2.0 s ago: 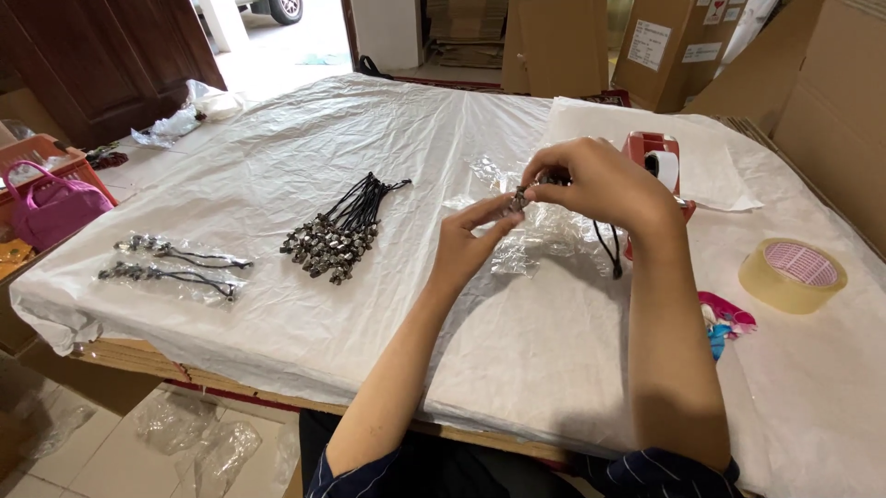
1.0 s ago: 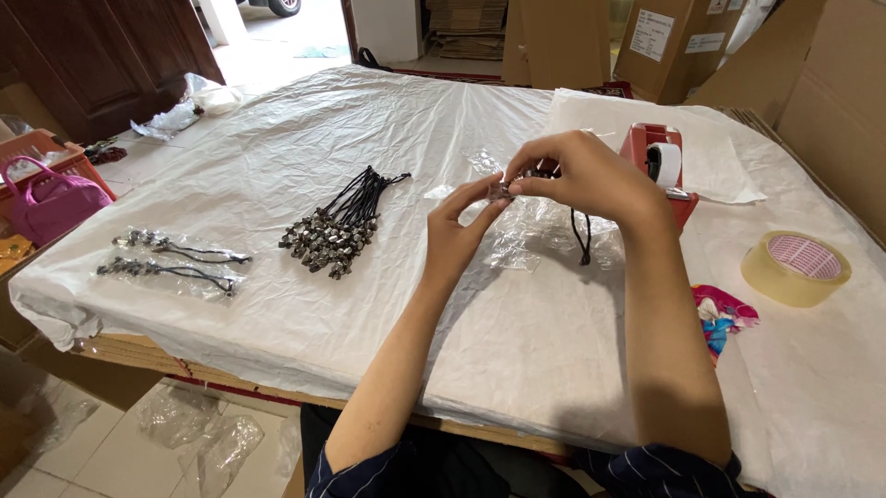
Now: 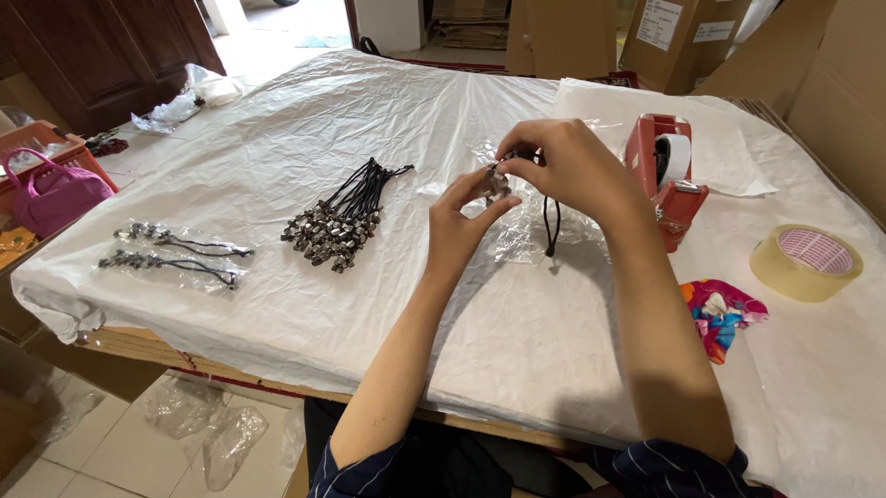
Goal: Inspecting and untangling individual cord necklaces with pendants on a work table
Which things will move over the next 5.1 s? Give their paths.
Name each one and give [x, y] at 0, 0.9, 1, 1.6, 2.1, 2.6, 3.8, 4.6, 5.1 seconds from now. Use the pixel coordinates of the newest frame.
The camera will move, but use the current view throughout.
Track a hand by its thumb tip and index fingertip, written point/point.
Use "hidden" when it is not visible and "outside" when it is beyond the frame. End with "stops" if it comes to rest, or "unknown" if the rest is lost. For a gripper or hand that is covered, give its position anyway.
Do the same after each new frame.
black cord necklace with metallic beads: [523, 156] [524, 167] [524, 169] [520, 156] [521, 164] [522, 168] [528, 169] [476, 94] [449, 111]
long clear plastic sleeve: [491, 232] [495, 235] [495, 235] [491, 237] [485, 239] [485, 243] [491, 249] [475, 236] [469, 260]
left hand: [521, 203]/[498, 166] [512, 194]/[502, 172] [515, 197]/[504, 172] [513, 197]/[498, 171] [508, 194]/[490, 167] [510, 197]/[491, 168] [522, 198]/[515, 185] [463, 73]/[467, 73] [460, 89]/[452, 88]
right hand: [505, 171]/[499, 158] [509, 180]/[504, 178] [512, 184]/[506, 184] [504, 174]/[500, 160] [506, 185]/[499, 170] [507, 189]/[503, 176] [505, 184]/[502, 173] [466, 156]/[461, 127] [441, 147]/[447, 148]

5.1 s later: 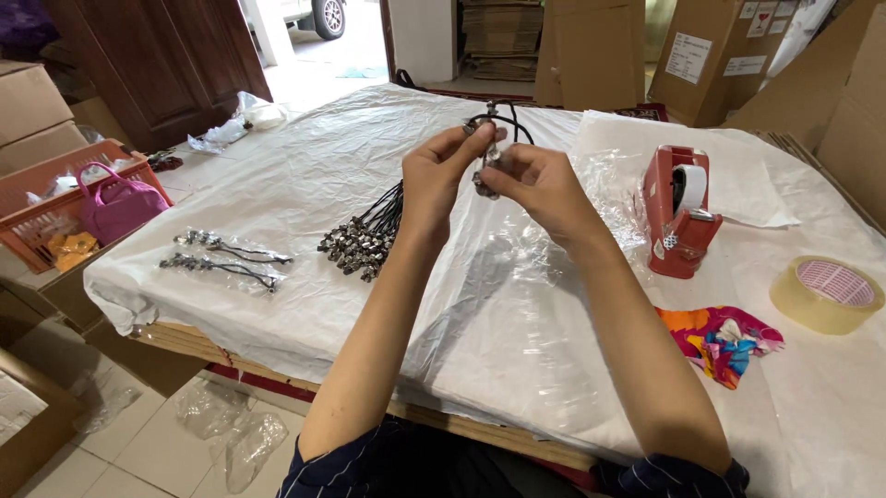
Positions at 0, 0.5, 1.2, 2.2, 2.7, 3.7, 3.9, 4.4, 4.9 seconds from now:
black cord necklace with metallic beads: [489, 141] [477, 145] [510, 158] [520, 181] [520, 198] [480, 159] [491, 160] [489, 159] [506, 187]
long clear plastic sleeve: [501, 274] [475, 268] [476, 302] [503, 312] [488, 332] [467, 289] [482, 281] [509, 293] [465, 298]
left hand: [500, 124]/[493, 122] [493, 122]/[488, 117] [515, 164]/[510, 158] [505, 207]/[495, 176] [518, 212]/[511, 190] [476, 153]/[469, 137] [493, 151]/[485, 131] [491, 149]/[481, 130] [506, 182]/[500, 166]
right hand: [480, 172]/[485, 173] [486, 163]/[480, 158] [516, 139]/[515, 114] [519, 163]/[528, 159] [506, 194]/[512, 186] [501, 216]/[491, 196] [488, 209]/[491, 194] [479, 222]/[485, 204] [522, 152]/[518, 149]

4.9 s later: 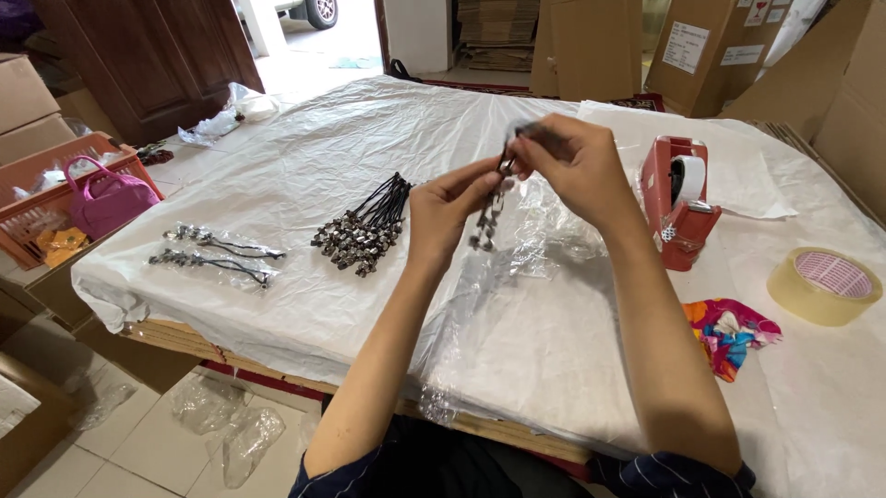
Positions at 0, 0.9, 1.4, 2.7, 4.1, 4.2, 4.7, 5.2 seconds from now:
black cord necklace with metallic beads: [501, 180] [504, 204] [498, 196] [487, 185] [509, 183] [513, 192] [516, 205] [521, 222]
long clear plastic sleeve: [460, 293] [506, 324] [482, 321] [490, 295] [501, 305] [513, 308] [507, 317] [515, 318]
left hand: [502, 174]/[495, 158] [508, 224]/[490, 171] [501, 213]/[471, 157] [492, 160]/[463, 113] [516, 170]/[490, 120] [523, 181]/[499, 132] [526, 188]/[520, 179] [543, 198]/[537, 180]
right hand: [517, 143]/[513, 141] [501, 183]/[501, 166] [498, 190]/[498, 169] [499, 206]/[491, 188] [516, 164]/[519, 144] [526, 151]/[529, 139] [519, 172]/[518, 153] [535, 149]/[543, 89]

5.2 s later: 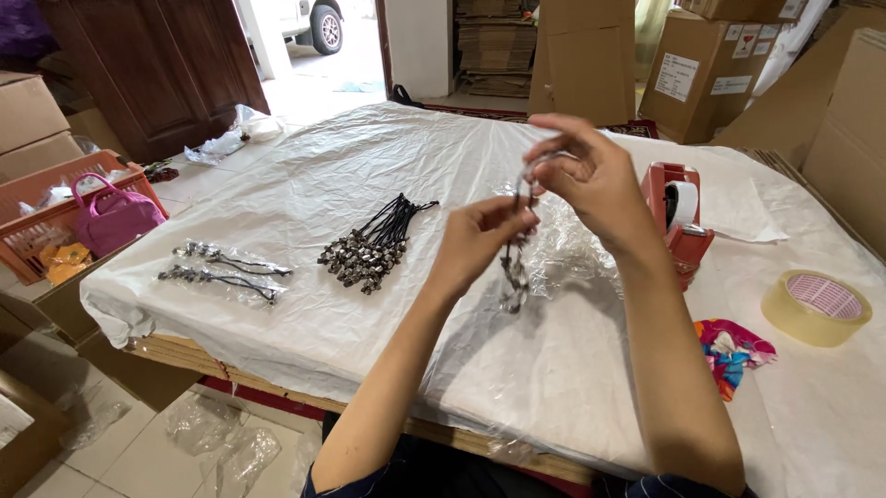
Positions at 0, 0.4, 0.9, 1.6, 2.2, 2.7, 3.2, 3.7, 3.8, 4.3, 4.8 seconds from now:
black cord necklace with metallic beads: [518, 242] [486, 148] [470, 132] [475, 152] [533, 161] [546, 164] [552, 170] [557, 189] [553, 196] [535, 202] [535, 206]
long clear plastic sleeve: [512, 336] [487, 244] [467, 238] [466, 259] [514, 262] [537, 255] [538, 266] [541, 266] [541, 272] [522, 253] [525, 259]
left hand: [539, 219]/[533, 201] [498, 115]/[492, 98] [482, 96]/[480, 81] [500, 127]/[490, 105] [560, 134]/[560, 114] [573, 110]/[577, 93] [582, 118]/[585, 105] [584, 111]/[577, 84] [571, 100]/[564, 78] [559, 97]/[554, 77] [564, 95]/[556, 76]
right hand: [531, 172]/[539, 115] [469, 244]/[466, 219] [484, 187]/[457, 177] [455, 228]/[452, 201] [562, 62]/[570, 20] [590, 42]/[594, 27] [611, 51]/[617, 10] [593, 85]/[625, 15] [597, 80]/[626, 20] [569, 94]/[581, 69] [580, 88]/[590, 77]

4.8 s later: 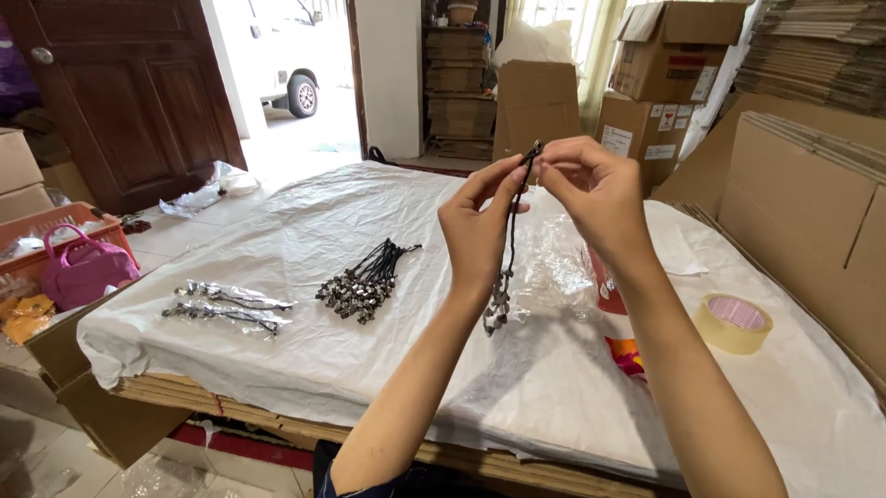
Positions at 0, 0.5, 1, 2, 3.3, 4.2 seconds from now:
black cord necklace with metallic beads: [509, 242] [499, 237] [505, 244] [511, 244] [506, 249] [501, 222]
long clear plastic sleeve: [504, 279] [499, 278] [502, 282] [503, 285] [498, 289] [502, 255]
left hand: [525, 170]/[519, 157] [506, 165]/[503, 153] [514, 169]/[511, 158] [536, 222]/[513, 157] [524, 208]/[518, 195] [507, 164]/[497, 157]
right hand: [534, 165]/[540, 158] [525, 182]/[532, 177] [524, 175]/[534, 144] [540, 150]/[545, 135] [516, 175]/[510, 169] [502, 290]/[497, 258]

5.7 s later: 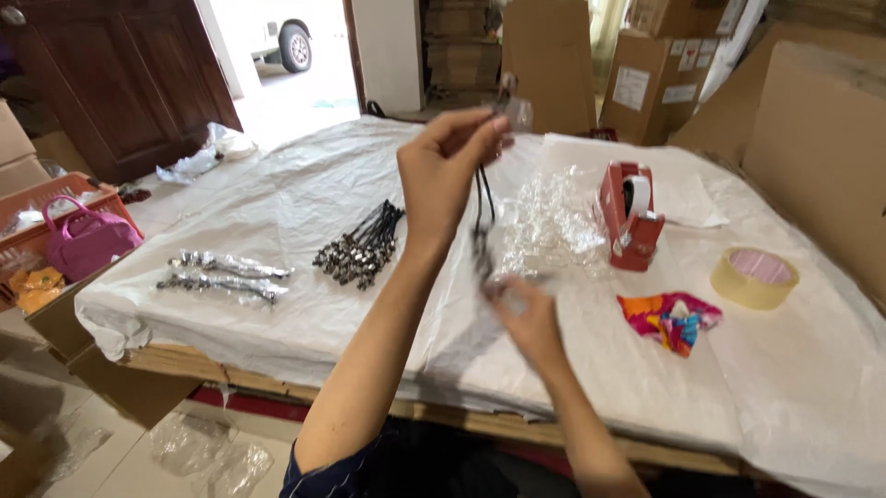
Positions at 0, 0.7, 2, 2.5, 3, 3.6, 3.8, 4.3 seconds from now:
black cord necklace with metallic beads: [485, 194] [497, 204] [505, 227] [506, 239] [502, 246] [486, 249] [496, 247] [505, 239]
long clear plastic sleeve: [489, 214] [498, 227] [498, 261] [499, 262] [498, 260] [485, 256] [493, 256] [509, 239]
left hand: [513, 118]/[497, 111] [528, 134]/[513, 128] [535, 172]/[529, 158] [536, 174]/[531, 158] [531, 175]/[526, 160] [530, 180]/[527, 165] [529, 178]/[527, 162] [507, 143]/[495, 125]
right hand: [478, 296]/[482, 293] [483, 288]/[484, 267] [528, 128]/[536, 114] [540, 145]/[542, 132] [545, 146]/[539, 146] [538, 188]/[535, 179] [538, 176]/[537, 168] [520, 230]/[516, 182]

